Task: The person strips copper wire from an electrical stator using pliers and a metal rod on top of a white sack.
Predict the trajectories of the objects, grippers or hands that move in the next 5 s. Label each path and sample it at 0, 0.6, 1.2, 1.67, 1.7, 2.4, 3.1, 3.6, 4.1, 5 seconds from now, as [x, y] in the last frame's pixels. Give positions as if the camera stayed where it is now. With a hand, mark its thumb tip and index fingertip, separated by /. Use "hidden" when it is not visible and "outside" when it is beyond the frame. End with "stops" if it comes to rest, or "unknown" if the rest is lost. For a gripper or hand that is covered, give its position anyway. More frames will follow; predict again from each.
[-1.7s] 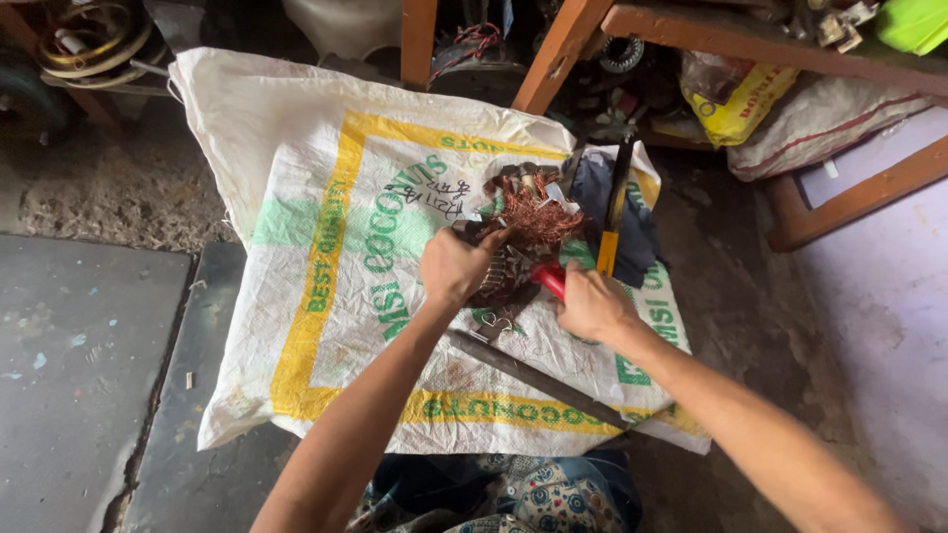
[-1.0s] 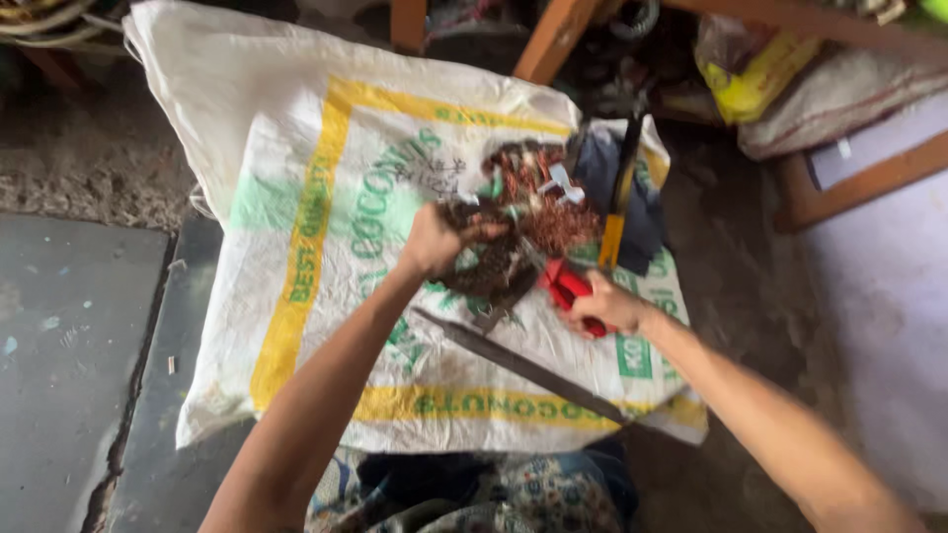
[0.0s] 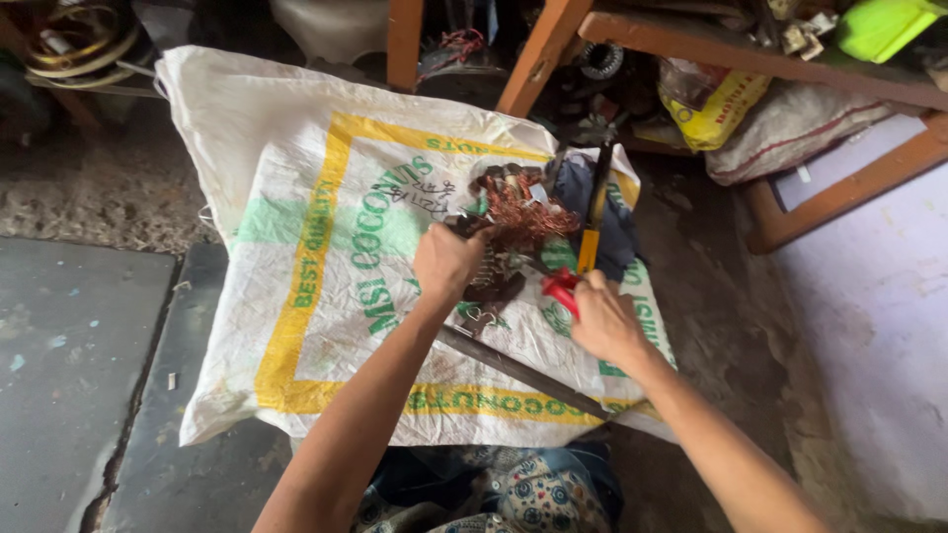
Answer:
red-handled pliers: [560, 287] [535, 289] [545, 257] [516, 203] [512, 201] [542, 225] [517, 230] [539, 201] [527, 226] [575, 184]
left hand: [487, 231]/[458, 258] [488, 233]/[448, 251] [479, 238]/[445, 249] [491, 253]/[453, 257] [493, 255]/[455, 258] [491, 240]/[451, 246] [478, 257]/[448, 258] [477, 242]/[442, 255] [473, 235]/[438, 250] [480, 240]/[452, 273]
right hand: [591, 319]/[582, 308] [552, 326]/[558, 315] [552, 292]/[560, 274] [514, 231]/[512, 210] [507, 228]/[504, 209] [536, 242]/[546, 240] [519, 255]/[528, 249] [541, 232]/[558, 219] [517, 268]/[536, 236] [564, 246]/[572, 215]

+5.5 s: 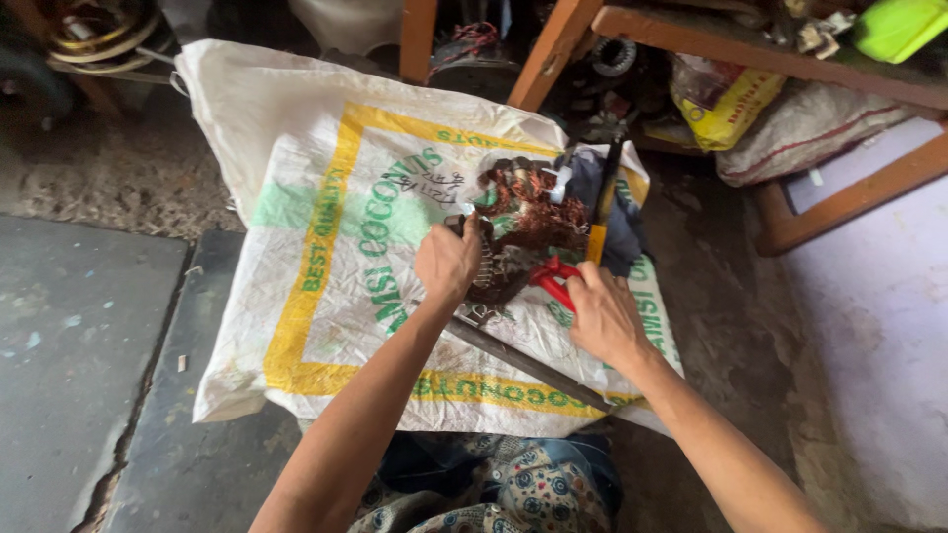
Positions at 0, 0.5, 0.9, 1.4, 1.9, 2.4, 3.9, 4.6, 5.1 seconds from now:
red-handled pliers: [552, 278] [540, 286] [544, 290] [537, 289] [531, 286] [531, 268] [539, 292] [540, 289] [550, 281]
stator with copper windings: [487, 265] [486, 266] [482, 264] [474, 264] [475, 262] [475, 258] [472, 262] [467, 260] [495, 260]
left hand: [475, 213]/[455, 257] [478, 213]/[458, 253] [471, 216]/[448, 250] [459, 216]/[442, 243] [464, 216]/[441, 244] [464, 216]/[451, 251] [487, 241]/[460, 208] [484, 254]/[472, 209] [493, 213]/[437, 204]
right hand: [585, 311]/[577, 287] [570, 341]/[565, 323] [568, 333]/[555, 315] [555, 332]/[549, 308] [542, 325]/[541, 302] [556, 307]/[550, 285] [554, 325]/[546, 313] [572, 324]/[540, 317] [564, 312]/[582, 271]

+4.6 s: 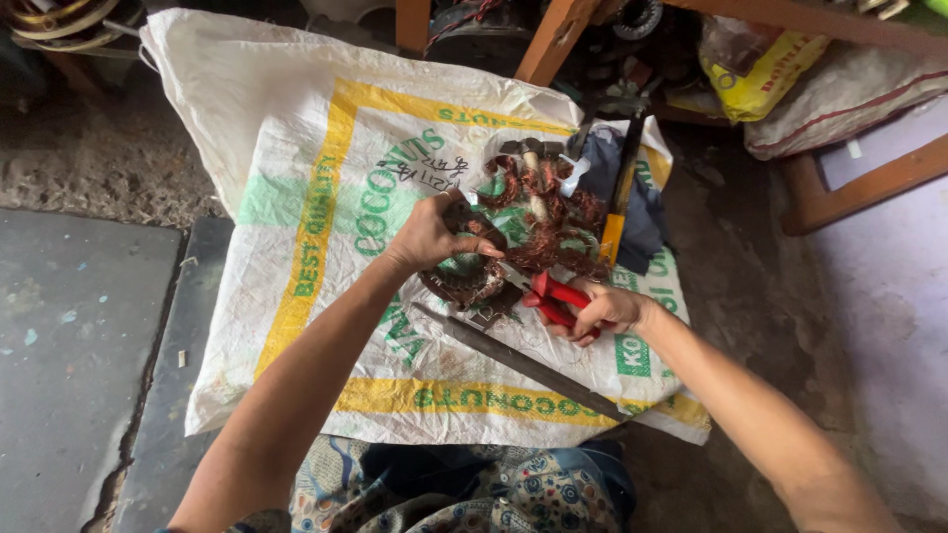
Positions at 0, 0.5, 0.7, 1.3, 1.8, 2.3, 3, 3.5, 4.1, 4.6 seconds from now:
red-handled pliers: [548, 296] [559, 284] [550, 283] [567, 287] [548, 257] [533, 253] [533, 251] [527, 247] [534, 233] [549, 239]
stator with copper windings: [468, 264] [499, 263] [495, 264] [493, 263] [496, 267] [493, 267] [493, 269] stops
left hand: [487, 259]/[474, 205] [497, 212]/[435, 200] [491, 213]/[436, 201] [491, 212]/[446, 202] [488, 214]/[461, 186] [489, 223]/[471, 191] [489, 225]/[472, 195] [495, 218]/[475, 193] [500, 213]/[477, 200] [509, 214]/[487, 204]
right hand: [584, 336]/[548, 326] [574, 317]/[594, 274] [577, 318]/[585, 275] [598, 327]/[592, 312] [589, 267]/[591, 241] [563, 260]/[569, 239] [565, 259]/[571, 242] [565, 262]/[569, 237] [558, 262]/[560, 234] [556, 260]/[569, 239]

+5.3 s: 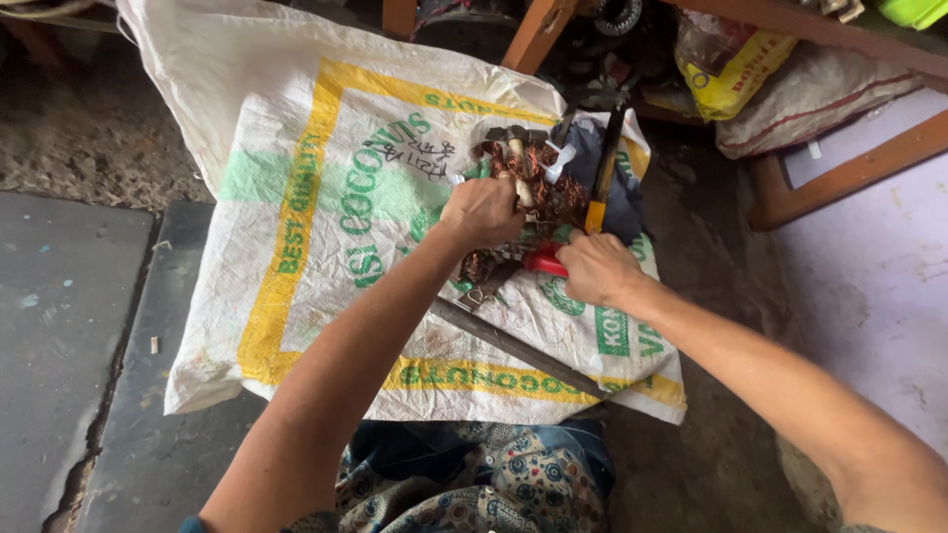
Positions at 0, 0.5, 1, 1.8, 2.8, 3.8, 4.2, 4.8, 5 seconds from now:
red-handled pliers: [547, 261] [548, 269] [546, 274] [544, 277] [540, 255] [543, 240] [538, 242] [531, 241] [527, 240]
left hand: [521, 210]/[500, 188] [522, 226]/[501, 214] [525, 226]/[504, 214] [518, 212]/[499, 205] [489, 193]/[469, 195] [512, 212]/[490, 208] [503, 208]/[490, 205] [502, 210]/[490, 200] [509, 211]/[492, 196]
right hand: [591, 282]/[581, 275] [582, 288]/[577, 289] [580, 298]/[564, 292] [562, 300]/[567, 306] [565, 290]/[568, 284] [576, 261]/[581, 241] [570, 264]/[577, 258] [546, 254]/[563, 249] [540, 256]/[557, 243]

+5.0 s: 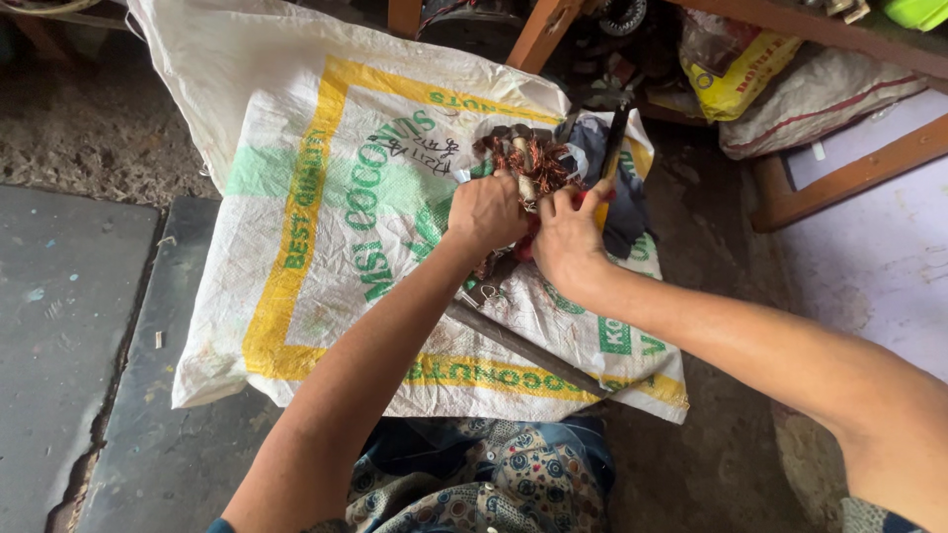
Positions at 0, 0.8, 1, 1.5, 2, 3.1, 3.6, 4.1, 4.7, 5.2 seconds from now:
red-handled pliers: [533, 237] [544, 259] [549, 277] [594, 253] [578, 235] [544, 246] [544, 240] [543, 259] [516, 260] [535, 279]
right hand: [547, 253]/[564, 240] [588, 270]/[581, 272] [571, 295]/[569, 289] [598, 282]/[597, 284] [606, 283]/[603, 264] [552, 269]/[564, 277] [566, 261]/[572, 262] [592, 291]/[574, 282] [529, 281]/[535, 281] [555, 307]/[557, 307]

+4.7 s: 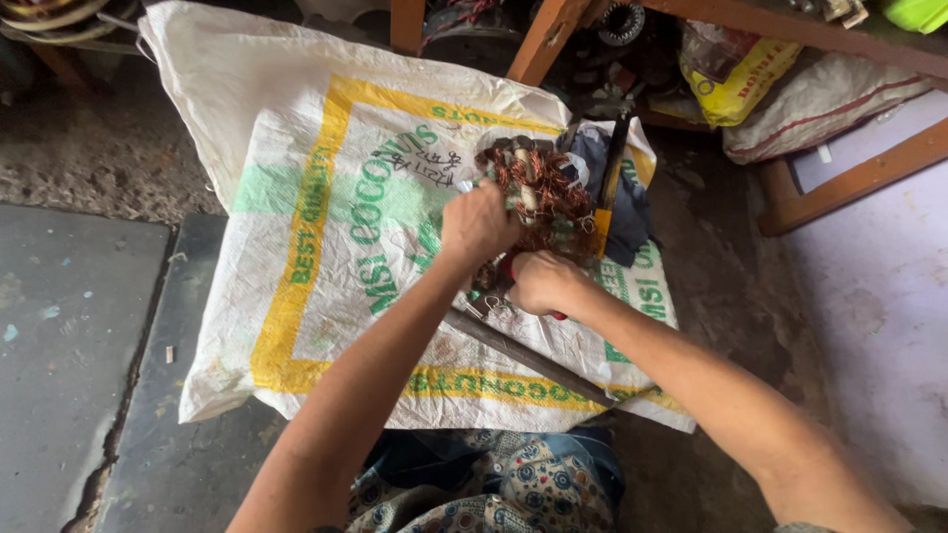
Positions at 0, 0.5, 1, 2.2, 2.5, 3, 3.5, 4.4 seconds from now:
red-handled pliers: [517, 272] [537, 291] [543, 299] [537, 275] [534, 269] [531, 273] [543, 282] [543, 280]
left hand: [505, 214]/[486, 210] [509, 223]/[494, 222] [496, 211]/[481, 211] [506, 209]/[484, 212] [497, 197]/[472, 198] [501, 207]/[481, 213] [509, 212]/[495, 215] [486, 207]/[469, 211]
right hand: [530, 293]/[536, 293] [557, 318]/[559, 319] [543, 325]/[548, 322] [578, 317]/[560, 284] [553, 283]/[562, 278] [568, 306]/[559, 303] [559, 320]/[548, 312] [582, 325]/[569, 296]

